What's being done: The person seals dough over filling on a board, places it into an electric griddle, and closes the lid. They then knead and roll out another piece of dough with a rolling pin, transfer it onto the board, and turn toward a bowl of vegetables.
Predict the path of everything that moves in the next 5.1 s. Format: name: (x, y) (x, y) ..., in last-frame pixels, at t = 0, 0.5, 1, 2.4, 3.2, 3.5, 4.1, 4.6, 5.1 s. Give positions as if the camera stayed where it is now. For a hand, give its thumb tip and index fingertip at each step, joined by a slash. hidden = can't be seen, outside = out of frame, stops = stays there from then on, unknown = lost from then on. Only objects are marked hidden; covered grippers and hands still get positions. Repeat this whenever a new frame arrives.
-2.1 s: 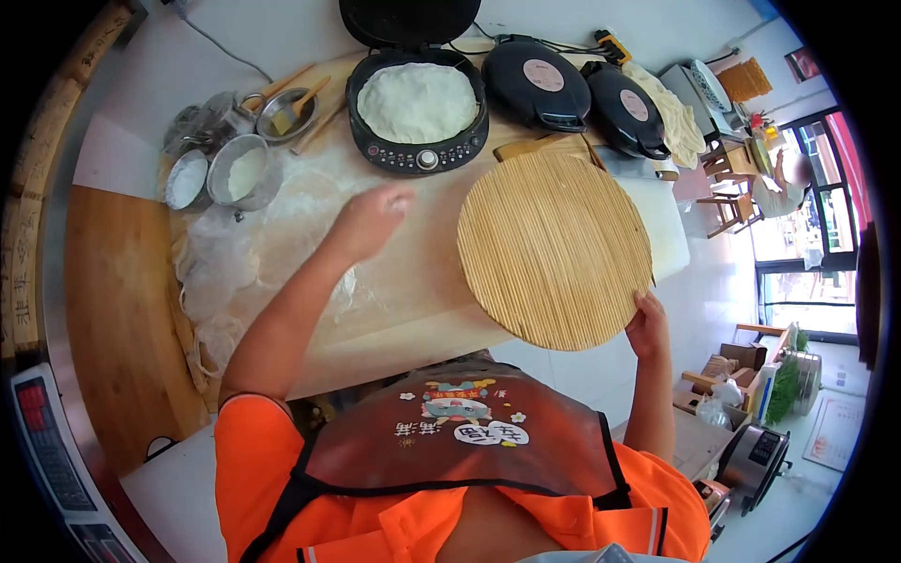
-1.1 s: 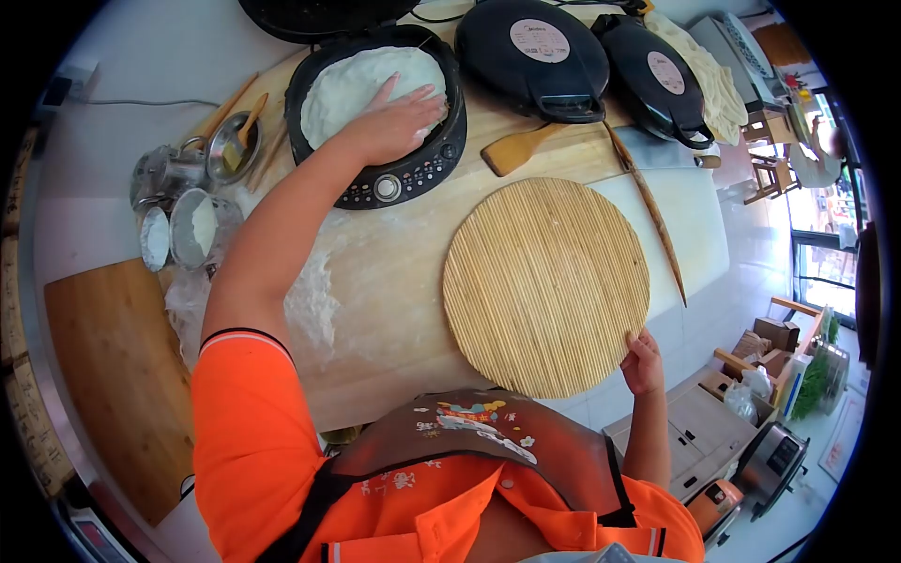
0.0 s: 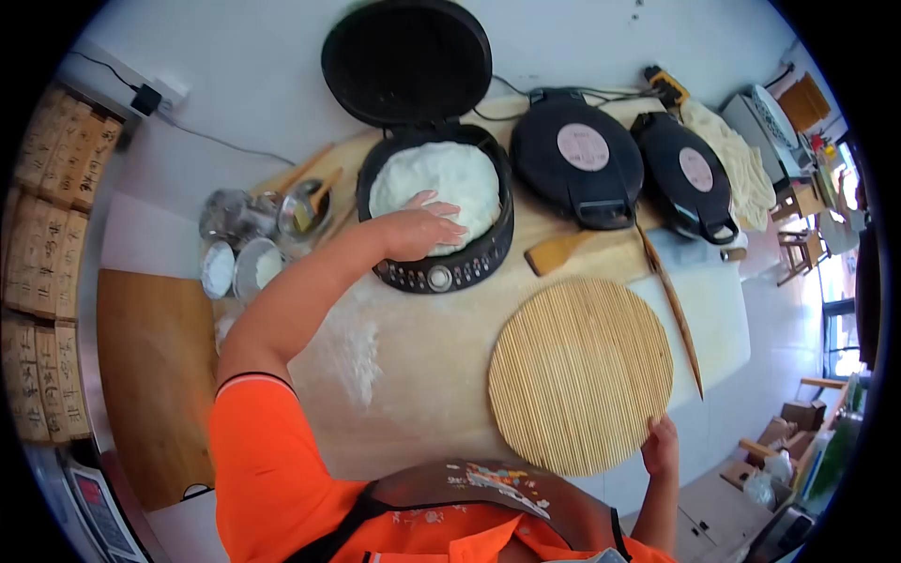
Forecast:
round bamboo board: (580, 376) (585, 364) (598, 368) outside outside outside hidden hidden hidden
green electric griddle lid: (407, 62) (402, 66) (431, 151) (426, 205) stops
plain dough piece: hidden hidden hidden hidden hidden hidden (279, 349) (348, 377) (359, 388)
left hand: (431, 234)/(453, 239) (328, 22)/(333, 37) (354, 145)/(359, 137) outside (450, 561)/(442, 558) (431, 457)/(384, 452) (284, 367)/(268, 349) (349, 394)/(334, 373) (351, 390)/(339, 381)
right hand: (653, 418)/(646, 399) (662, 406)/(653, 392) (671, 413)/(663, 396) (455, 530)/(448, 520) (513, 463)/(497, 438) (522, 438)/(527, 402) (335, 358)/(334, 322) (340, 396)/(335, 373) (345, 411)/(341, 396)

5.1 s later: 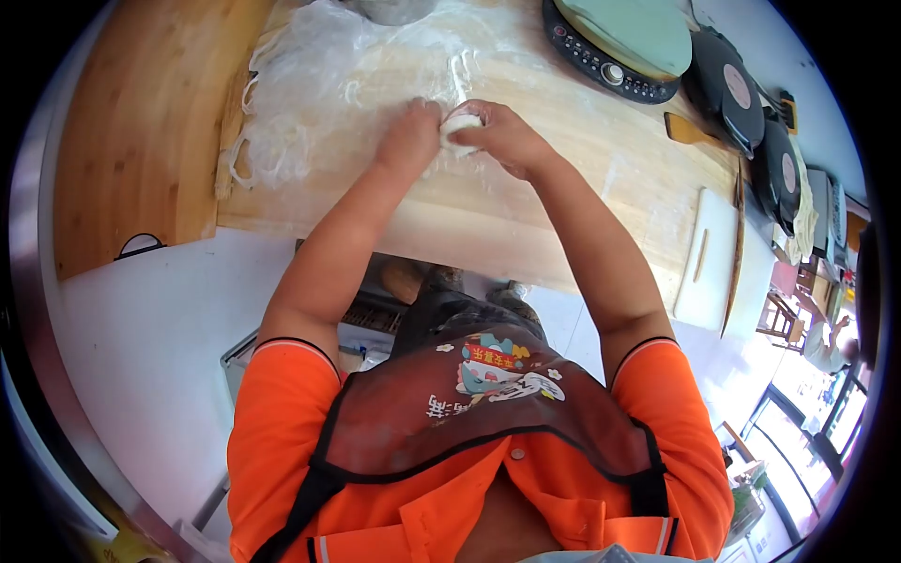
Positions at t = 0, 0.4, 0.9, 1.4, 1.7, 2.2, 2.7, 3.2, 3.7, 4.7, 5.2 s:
plain dough piece: (459, 132) (524, 191) (503, 167) (516, 165) (524, 164) (537, 162) (576, 170) (498, 143) (496, 141) (489, 151) (502, 182)
left hand: (439, 135)/(429, 118) (475, 136)/(470, 110) (464, 140)/(489, 122) (456, 142)/(483, 126) (459, 137)/(448, 107) (479, 65)/(484, 28) (461, 188)/(415, 138) (388, 34)/(371, 6) outside (513, 189)/(510, 145) (541, 229)/(532, 182)
right hand: (450, 140)/(446, 124) (516, 176)/(516, 162) (496, 135)/(498, 102) (469, 155)/(469, 118) (487, 155)/(500, 111) (560, 149)/(535, 139) (584, 169)/(574, 151) (459, 176)/(480, 128) (605, 230)/(607, 207) (716, 305)/(735, 306) (716, 317)/(719, 315)

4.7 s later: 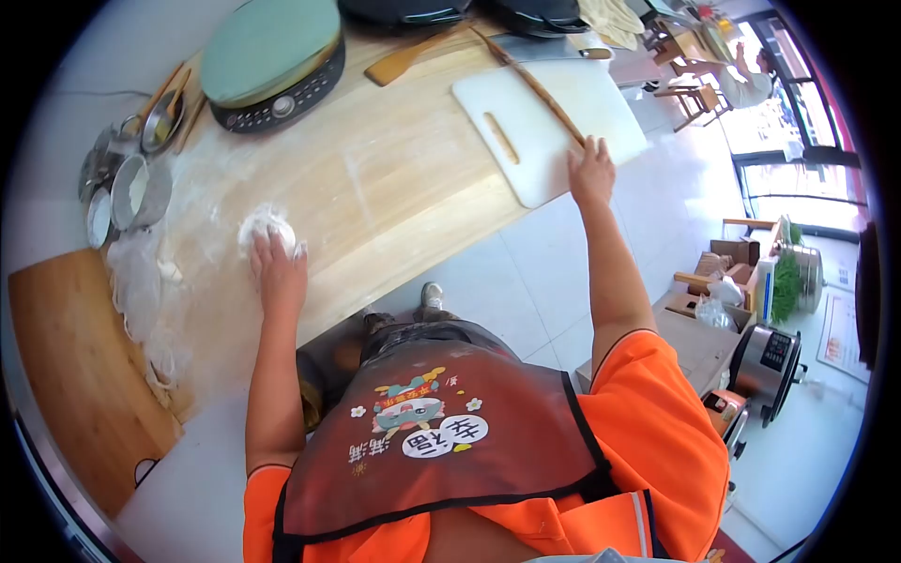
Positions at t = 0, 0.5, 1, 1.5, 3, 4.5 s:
plain dough piece: (270, 236) (299, 246) (297, 235) stops
tapered wooden rolling pin: (538, 91) (543, 105) (313, 248) (300, 235) (290, 195) (290, 193)
left hand: (298, 249)/(269, 224) (337, 258)/(301, 234) (256, 258)/(232, 238) (242, 231)/(218, 211) (223, 181)/(202, 164) (223, 183)/(203, 165)
right hand: (570, 153)/(591, 136) (575, 164)/(580, 159) (351, 232)/(343, 210) (334, 205)/(320, 171) (333, 168)/(321, 134) (341, 185)/(323, 154)

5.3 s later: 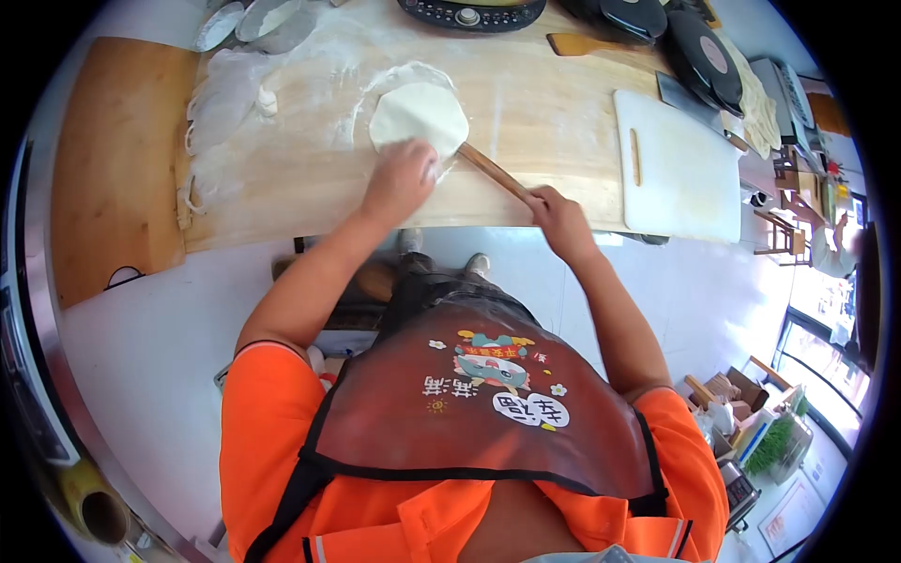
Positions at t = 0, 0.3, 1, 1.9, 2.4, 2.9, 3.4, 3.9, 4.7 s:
plain dough piece: (420, 121) (452, 96) (458, 115) (418, 128) (500, 104) (485, 105) (469, 125) (459, 145) (483, 129)
tapered wooden rolling pin: (479, 160) (484, 125) (468, 151) (434, 162) (508, 167) (512, 131) (477, 161) (478, 184) (508, 132)
left hand: (431, 177)/(434, 159) (391, 187)/(389, 141) (374, 141)/(376, 98) (408, 118)/(415, 85) (551, 136)/(554, 99) (447, 90)/(443, 93) (447, 146)/(460, 111) (500, 152)/(518, 118) (450, 138)/(444, 154)
right hand: (530, 199)/(535, 197) (539, 186)/(527, 194) (511, 217)/(514, 203) (481, 233)/(477, 205) (519, 271)/(524, 239) (585, 178)/(572, 153) (571, 223)/(551, 194) (516, 279)/(517, 245) (582, 212)/(573, 185)

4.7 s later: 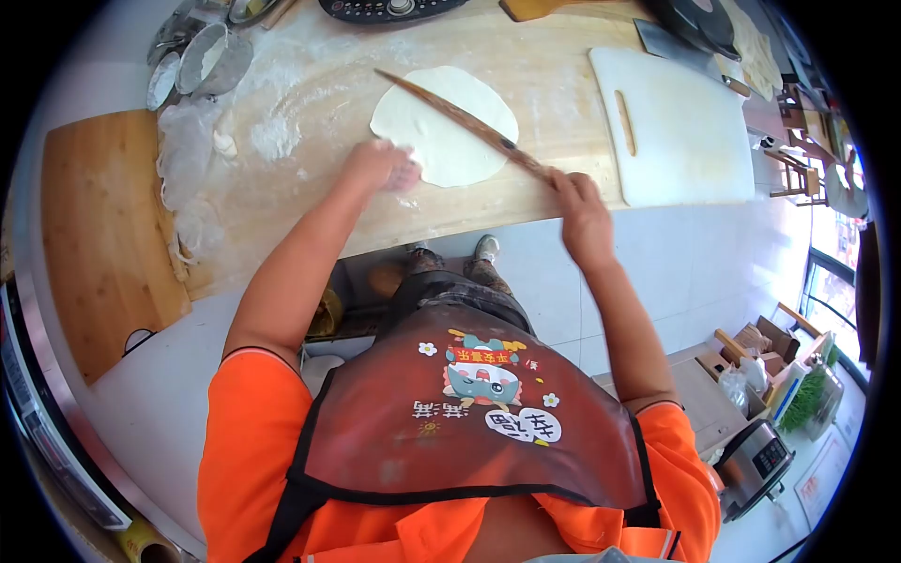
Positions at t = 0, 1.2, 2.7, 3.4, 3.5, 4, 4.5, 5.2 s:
plain dough piece: (445, 125) (480, 115) (453, 121) (436, 131) (431, 139) (416, 162) (492, 128) (464, 136)
tapered wooden rolling pin: (472, 124) (501, 165) (473, 128) (446, 186) (428, 205) (425, 200) (459, 170) (471, 207)
left hand: (410, 144)/(409, 161) (595, 149)/(608, 104) (418, 134)/(408, 130) (430, 198)/(449, 156) (403, 224)/(422, 181) (434, 187)/(441, 145) (467, 152)/(452, 115) (438, 217)/(455, 173)
right hand: (570, 200)/(555, 170) (545, 274)/(544, 236) (564, 206)/(555, 179) (547, 268)/(524, 234) (531, 282)/(505, 248) (486, 270)/(478, 235) (471, 268)/(475, 229) (575, 270)/(555, 245)

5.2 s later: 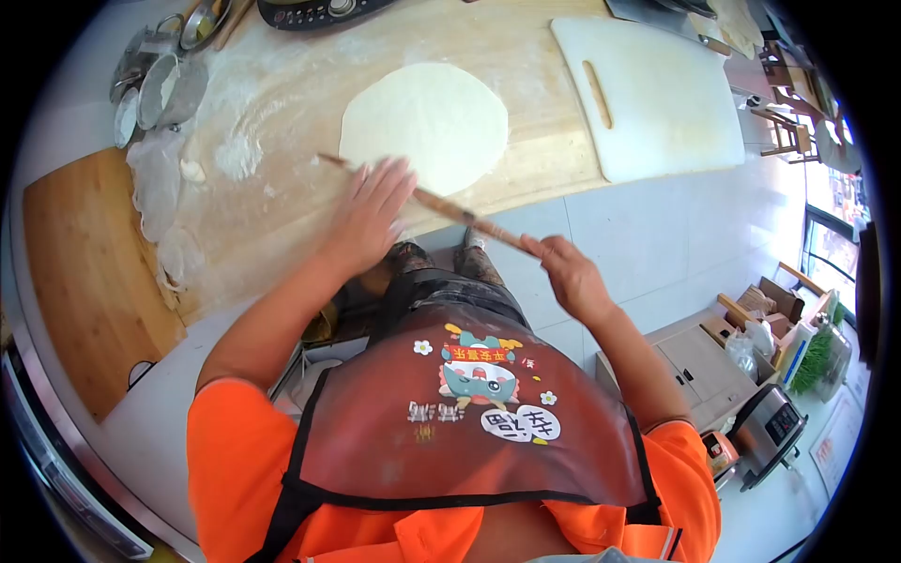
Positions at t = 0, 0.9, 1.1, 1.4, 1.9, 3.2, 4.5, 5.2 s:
plain dough piece: (424, 129) (484, 78) (457, 109) (438, 110) (428, 118) (426, 122) (498, 84) (440, 100)
tapered wooden rolling pin: (438, 204) (500, 151) (420, 161) (451, 113) (433, 180) (443, 128) (511, 150) (465, 141)
left hand: (407, 218)/(417, 170) (566, 136)/(565, 87) (421, 130)/(406, 106) (376, 125)/(392, 140) (405, 192)/(420, 155) (355, 141)/(368, 155) (576, 141)/(585, 96) (372, 82)/(388, 86)
right hand: (556, 256)/(531, 232) (536, 271)/(532, 232) (460, 261)/(457, 221) (557, 180)/(536, 149) (559, 240)/(522, 210) (554, 185)/(533, 158) (537, 257)/(536, 216) (555, 219)/(544, 193)

